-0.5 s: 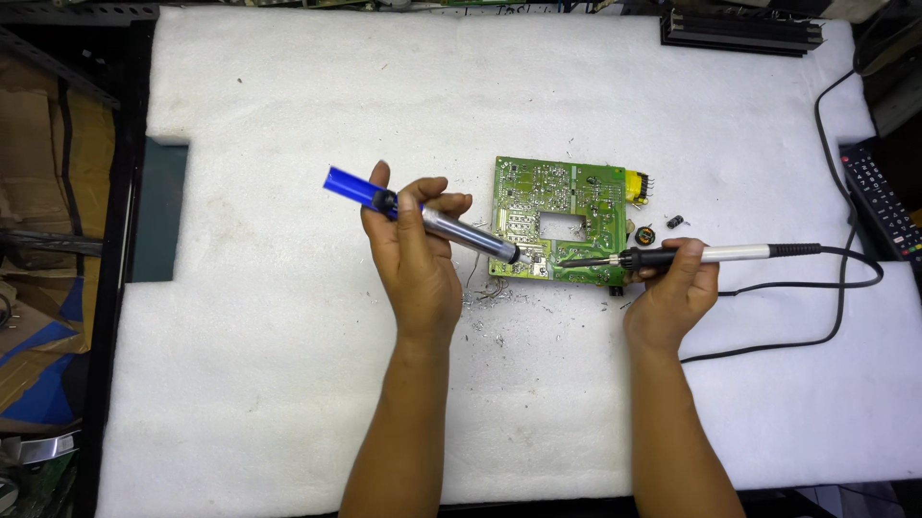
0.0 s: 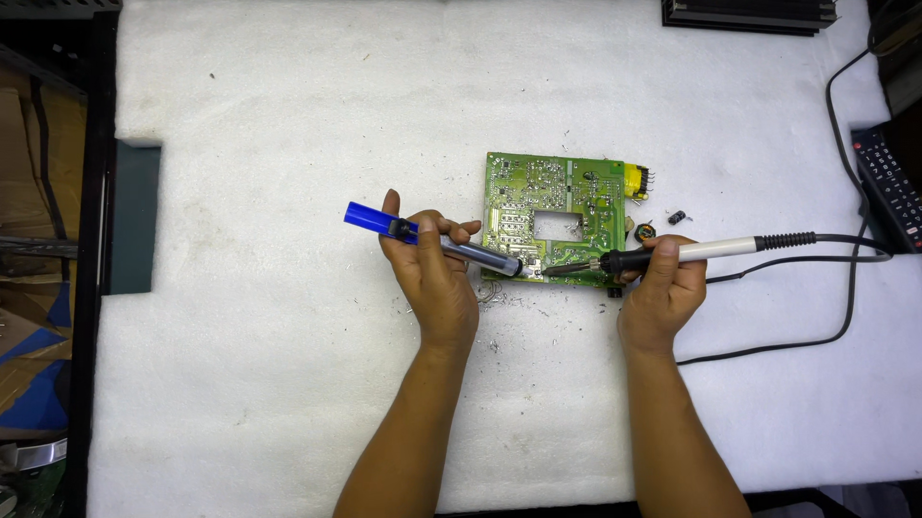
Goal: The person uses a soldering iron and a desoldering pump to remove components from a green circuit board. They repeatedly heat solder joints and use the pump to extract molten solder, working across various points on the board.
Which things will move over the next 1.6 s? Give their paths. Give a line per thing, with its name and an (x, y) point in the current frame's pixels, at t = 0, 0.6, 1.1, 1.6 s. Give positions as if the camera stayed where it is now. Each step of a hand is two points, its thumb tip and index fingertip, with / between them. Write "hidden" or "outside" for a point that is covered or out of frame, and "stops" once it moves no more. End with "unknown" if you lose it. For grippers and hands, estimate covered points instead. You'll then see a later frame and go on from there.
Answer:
white and black soldering iron: (680, 253) (676, 255) (678, 273) (673, 293)
left hand: (426, 222)/(393, 196) (437, 224)/(403, 196) (442, 226)/(407, 197) (446, 228)/(412, 198)
right hand: (672, 240)/(648, 248) (666, 243)/(644, 251) (656, 259)/(644, 263) (636, 270)/(631, 278)

